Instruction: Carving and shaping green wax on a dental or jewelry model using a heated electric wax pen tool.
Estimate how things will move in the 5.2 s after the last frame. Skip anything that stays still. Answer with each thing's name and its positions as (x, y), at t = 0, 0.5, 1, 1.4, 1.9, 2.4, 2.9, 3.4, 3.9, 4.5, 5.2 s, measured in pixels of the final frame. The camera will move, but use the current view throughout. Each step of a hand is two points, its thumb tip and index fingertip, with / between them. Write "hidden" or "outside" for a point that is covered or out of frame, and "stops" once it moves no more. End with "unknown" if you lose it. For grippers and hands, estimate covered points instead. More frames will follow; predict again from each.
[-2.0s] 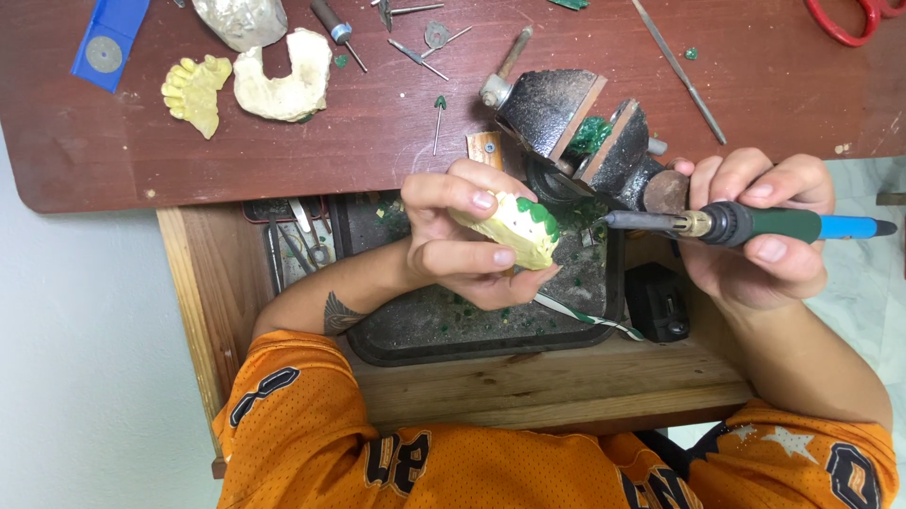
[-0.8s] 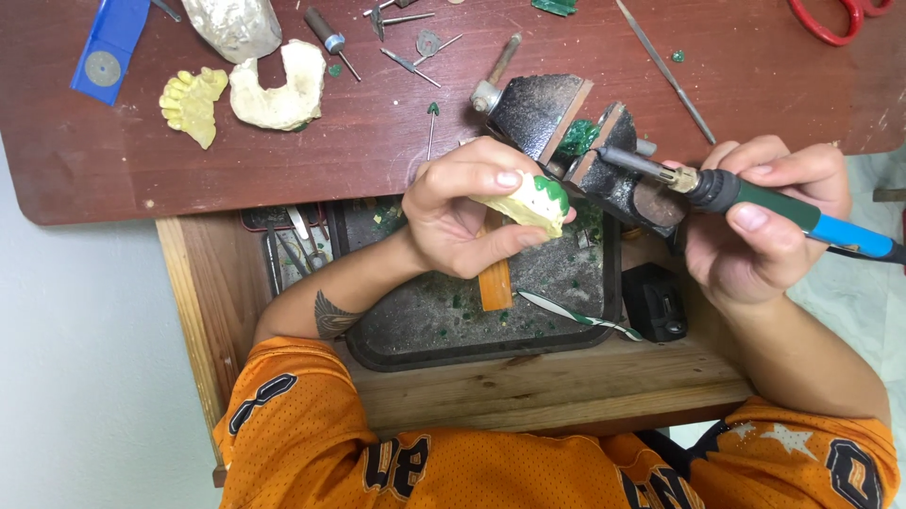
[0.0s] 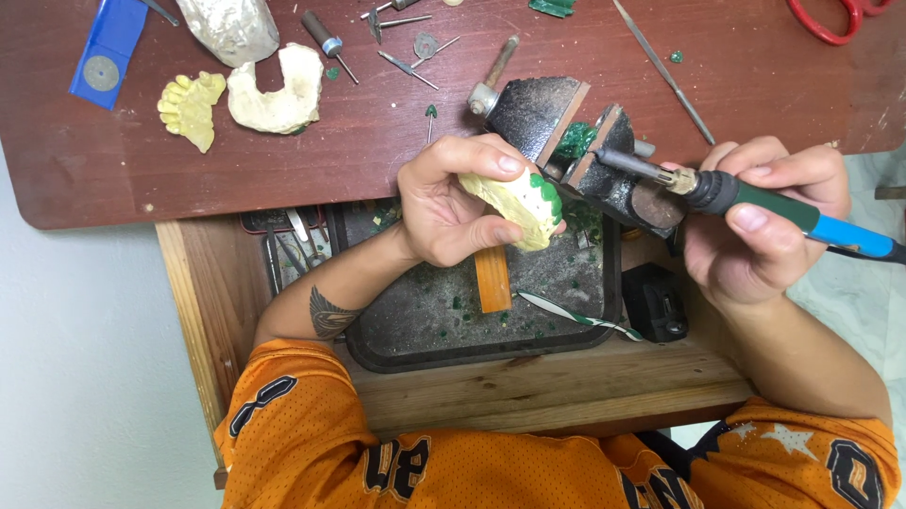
green and blue electric wax pen: (747, 198) (725, 237) (722, 233) (722, 232) (722, 233) (721, 232) (721, 231) (740, 224) (742, 203) stops
left hand: (519, 237)/(506, 172) (517, 235)/(503, 170) (516, 234)/(501, 169) (517, 233)/(501, 170) (515, 234)/(501, 173) (516, 236)/(502, 175) (516, 235)/(502, 176) (518, 237)/(497, 188) (517, 234)/(497, 165) (512, 221)/(498, 157) (512, 220)/(497, 159)
right hand: (743, 212)/(768, 182) (707, 261)/(739, 223) (707, 257)/(738, 221) (706, 257)/(738, 218) (707, 257)/(739, 220) (704, 257)/(738, 221) (705, 256)/(739, 220) (730, 248)/(758, 206) (731, 220)/(762, 188) (720, 216)/(757, 188) (724, 213)/(759, 185)

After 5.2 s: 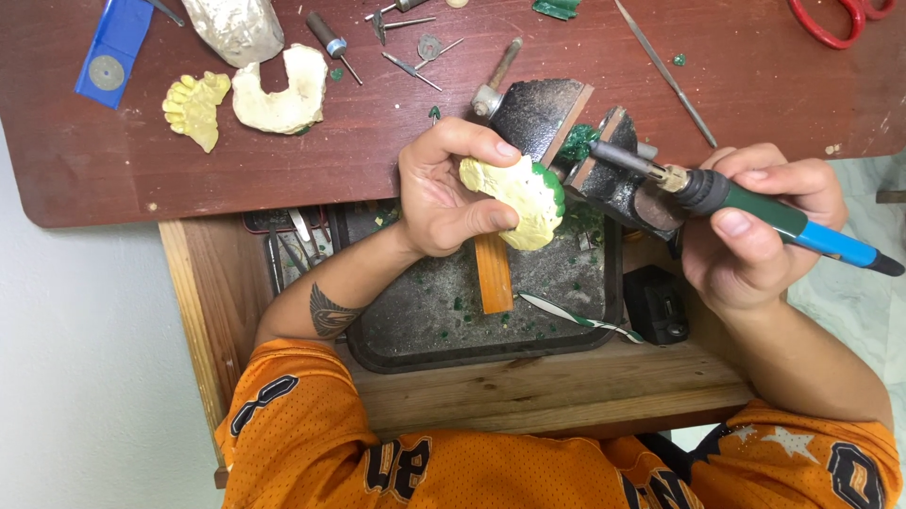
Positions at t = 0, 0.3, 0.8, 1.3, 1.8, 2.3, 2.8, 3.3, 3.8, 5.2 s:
yellow dental model with green wax: (518, 197) (516, 196) (514, 197) (513, 197) (513, 197) (513, 199) (512, 198) (512, 196) (511, 199) (514, 220)
green and blue electric wax pen: (739, 202) (743, 206) (722, 232) (720, 236) (720, 236) (719, 235) (719, 237) (720, 236) (721, 238) (746, 219)
left hand: (515, 220)/(501, 160) (513, 218)/(499, 161) (510, 217)/(493, 156) (511, 220)/(494, 158) (510, 221)/(493, 160) (508, 220)/(492, 159) (509, 220)/(492, 158) (507, 217)/(492, 157) (507, 218)/(492, 159) (503, 247)/(490, 187)
right hand: (727, 216)/(762, 188) (731, 222)/(764, 192) (704, 258)/(742, 221) (702, 262)/(739, 226) (699, 262)/(741, 223) (697, 263)/(741, 225) (697, 261)/(737, 228) (699, 262)/(741, 225) (701, 264)/(741, 227) (743, 243)/(764, 203)

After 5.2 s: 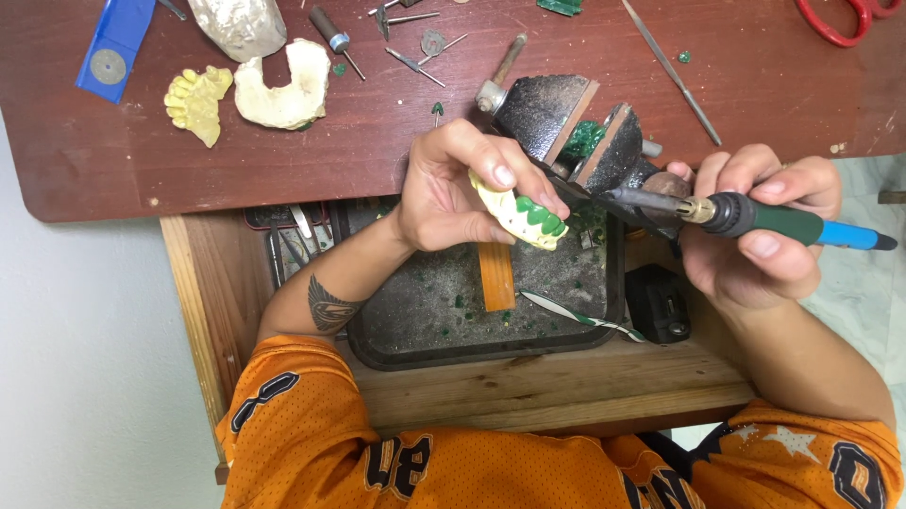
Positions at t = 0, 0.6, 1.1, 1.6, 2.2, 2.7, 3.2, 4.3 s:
green and blue electric wax pen: (756, 216) (763, 208) (816, 175) (871, 138) (885, 91) (866, 77) (874, 63) (881, 62)
left hand: (508, 243)/(496, 181) (513, 249)/(502, 201) (510, 240)/(497, 172) (498, 242)/(498, 176) (509, 247)/(501, 196) (520, 246)/(515, 196) (519, 250)/(510, 187) (513, 220)/(524, 158)
right hand: (752, 241)/(775, 200) (762, 230)/(779, 189) (840, 184)/(841, 151) (896, 116)/(879, 119) (890, 82)/outside (862, 53)/outside outside outside

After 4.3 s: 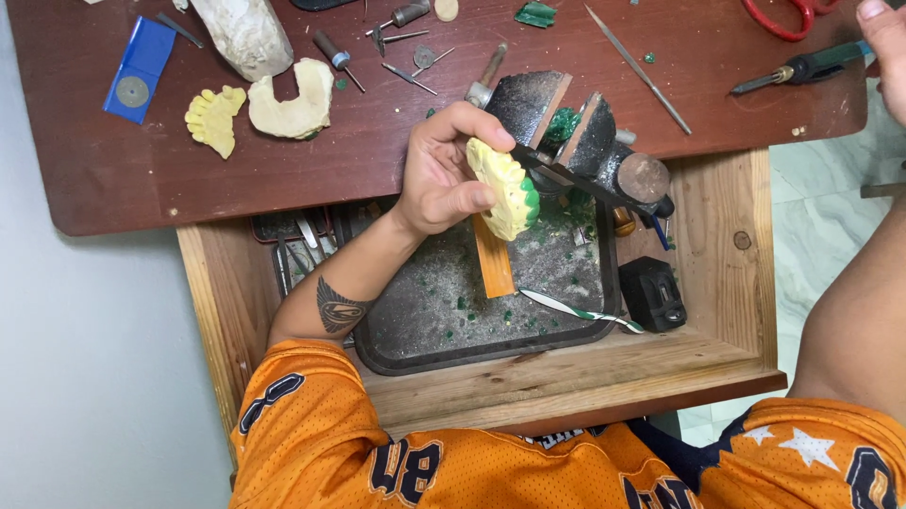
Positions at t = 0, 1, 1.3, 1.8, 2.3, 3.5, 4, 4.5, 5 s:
green and blue electric wax pen: (821, 64) (831, 52) outside (800, 80) (722, 146) (710, 161) (709, 163) (703, 188) (694, 188)
left hand: (497, 199)/(502, 146) (504, 202)/(507, 144) (498, 202)/(504, 142) (489, 198)/(492, 142) (496, 213)/(492, 132) (495, 203)/(477, 117) (498, 205)/(472, 124) (501, 206)/(465, 134) (504, 207)/(464, 136)
right hand: (879, 7)/(869, 29) (851, 31)/(842, 58) outside (852, 76)/(802, 41) (708, 165)/(734, 122) (695, 172)/(728, 138) (694, 173)/(731, 140) (687, 207)/(721, 162) (675, 206)/(711, 163)

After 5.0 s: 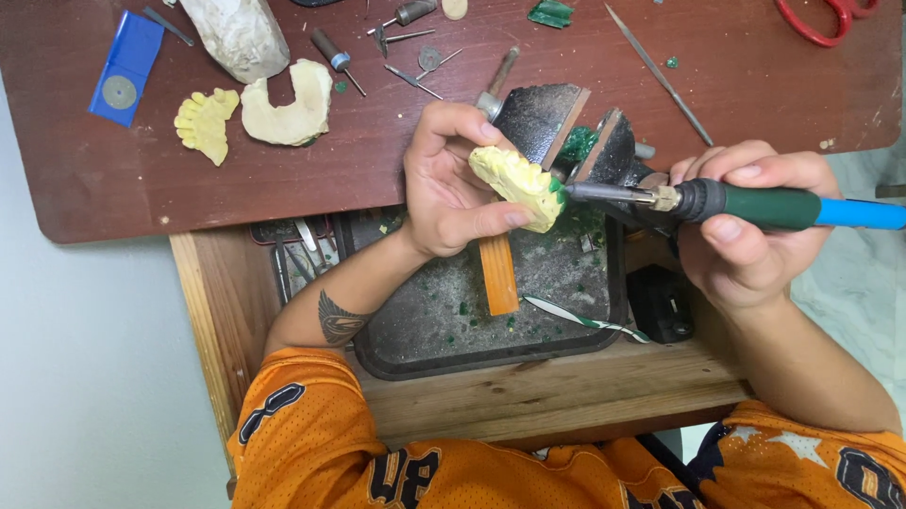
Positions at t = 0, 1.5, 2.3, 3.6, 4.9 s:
yellow dental model with green wax: (518, 187) (518, 188) (517, 186) (516, 185) (508, 170)
green and blue electric wax pen: (733, 202) (730, 202) (734, 201) (730, 203) (752, 190)
left hand: (521, 215)/(482, 137) (523, 218)/(479, 140) (521, 214)/(479, 138) (520, 212)/(478, 136) (490, 195)/(496, 97)
right hand: (709, 221)/(755, 176) (706, 222)/(753, 178) (717, 220)/(756, 176) (714, 222)/(747, 181) (746, 214)/(768, 162)

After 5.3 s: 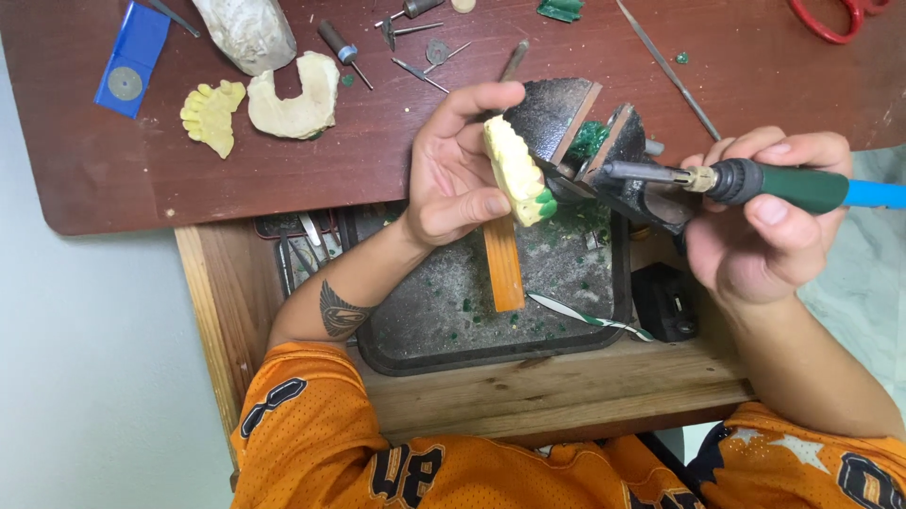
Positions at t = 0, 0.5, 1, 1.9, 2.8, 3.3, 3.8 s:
green and blue electric wax pen: (764, 182) (771, 168) (763, 171) (744, 209) stops
left hand: (507, 210)/(508, 89) (514, 214)/(493, 128) (525, 214)/(501, 138) (523, 212)/(488, 139) stops
right hand: (761, 206)/(782, 157) (768, 184)/(794, 145) (761, 185)/(789, 149) (730, 231)/(769, 185) (720, 228)/(761, 182) stops

